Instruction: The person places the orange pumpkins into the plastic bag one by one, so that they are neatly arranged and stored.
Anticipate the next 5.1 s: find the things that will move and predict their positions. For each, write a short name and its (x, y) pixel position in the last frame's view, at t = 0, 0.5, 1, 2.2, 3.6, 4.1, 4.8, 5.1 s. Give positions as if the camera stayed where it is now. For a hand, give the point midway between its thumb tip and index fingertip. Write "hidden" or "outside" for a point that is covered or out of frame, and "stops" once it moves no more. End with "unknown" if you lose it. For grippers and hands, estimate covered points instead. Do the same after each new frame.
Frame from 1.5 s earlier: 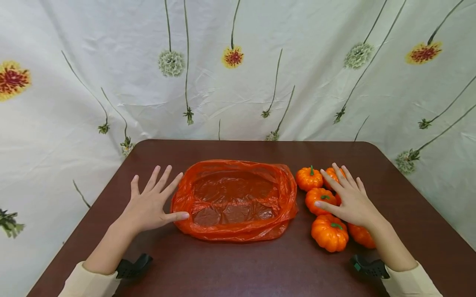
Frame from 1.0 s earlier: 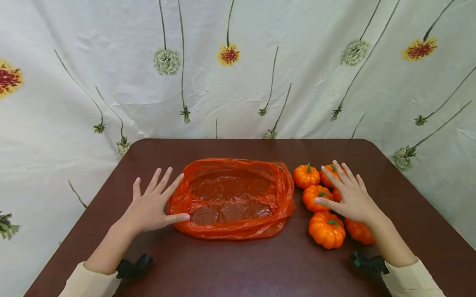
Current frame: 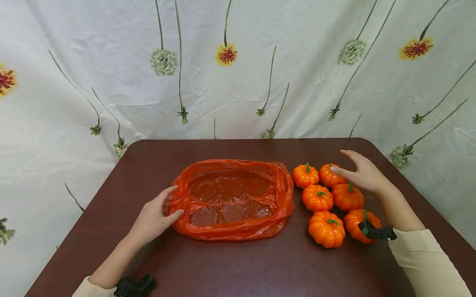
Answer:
small orange pumpkin: (332, 176) (332, 176) (332, 176) (331, 174) (330, 164) (324, 163) (309, 163) (300, 165)
right hand: (326, 159) (321, 162) (319, 165) (319, 171) (318, 158) (312, 156) (298, 157) (289, 158)

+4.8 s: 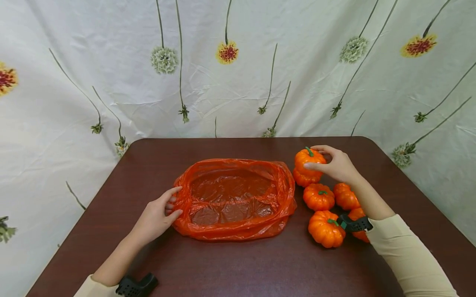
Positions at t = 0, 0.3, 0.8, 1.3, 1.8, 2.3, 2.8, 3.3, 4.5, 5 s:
small orange pumpkin: (310, 163) (301, 164) (288, 164) (268, 165) (250, 169) (229, 175) (218, 182) (210, 181) (208, 184) (208, 185)
right hand: (299, 156) (290, 157) (276, 158) (257, 160) (238, 163) (218, 169) (207, 177) (199, 176) (199, 180) (213, 179)

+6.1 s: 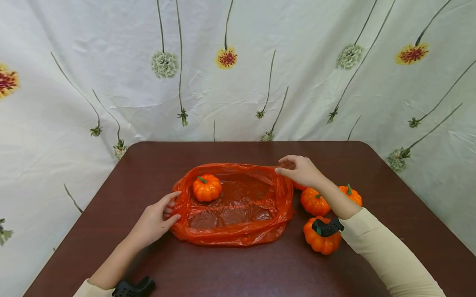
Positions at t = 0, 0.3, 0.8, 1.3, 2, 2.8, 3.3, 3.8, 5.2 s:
small orange pumpkin: (300, 186) (300, 186) (300, 186) (303, 178) (303, 175) (301, 163) (298, 159) (289, 161) (245, 178)
right hand: (267, 166) (281, 163) (298, 162) (294, 172) (294, 170) (293, 157) (291, 154) (282, 155) (237, 173)

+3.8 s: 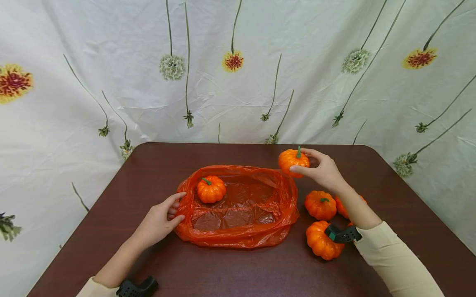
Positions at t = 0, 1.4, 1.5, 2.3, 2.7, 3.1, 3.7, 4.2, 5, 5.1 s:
small orange pumpkin: (294, 163) (249, 180) (248, 181) (241, 185) stops
right hand: (286, 158) (242, 175) (241, 176) (230, 179) (228, 180) (226, 180) (232, 180) (248, 181) (322, 182) (327, 182)

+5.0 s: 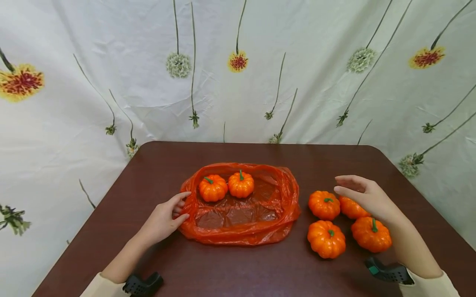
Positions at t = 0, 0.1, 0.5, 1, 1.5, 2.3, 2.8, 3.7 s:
small orange pumpkin: (355, 206) (355, 206) (355, 206) (355, 206) (355, 203) (355, 202) (356, 200) (349, 193)
right hand: (326, 182) (331, 182) (349, 184) (349, 192) (346, 196) (347, 195) (349, 192) (343, 185)

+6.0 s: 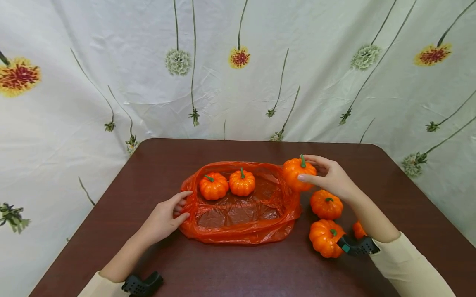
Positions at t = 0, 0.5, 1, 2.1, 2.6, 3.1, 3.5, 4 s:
small orange pumpkin: (299, 174) (287, 172) (277, 175) (270, 180) (270, 181) stops
right hand: (291, 166) (279, 163) (267, 167) (260, 172) (258, 174) (258, 177) (258, 177) (261, 174)

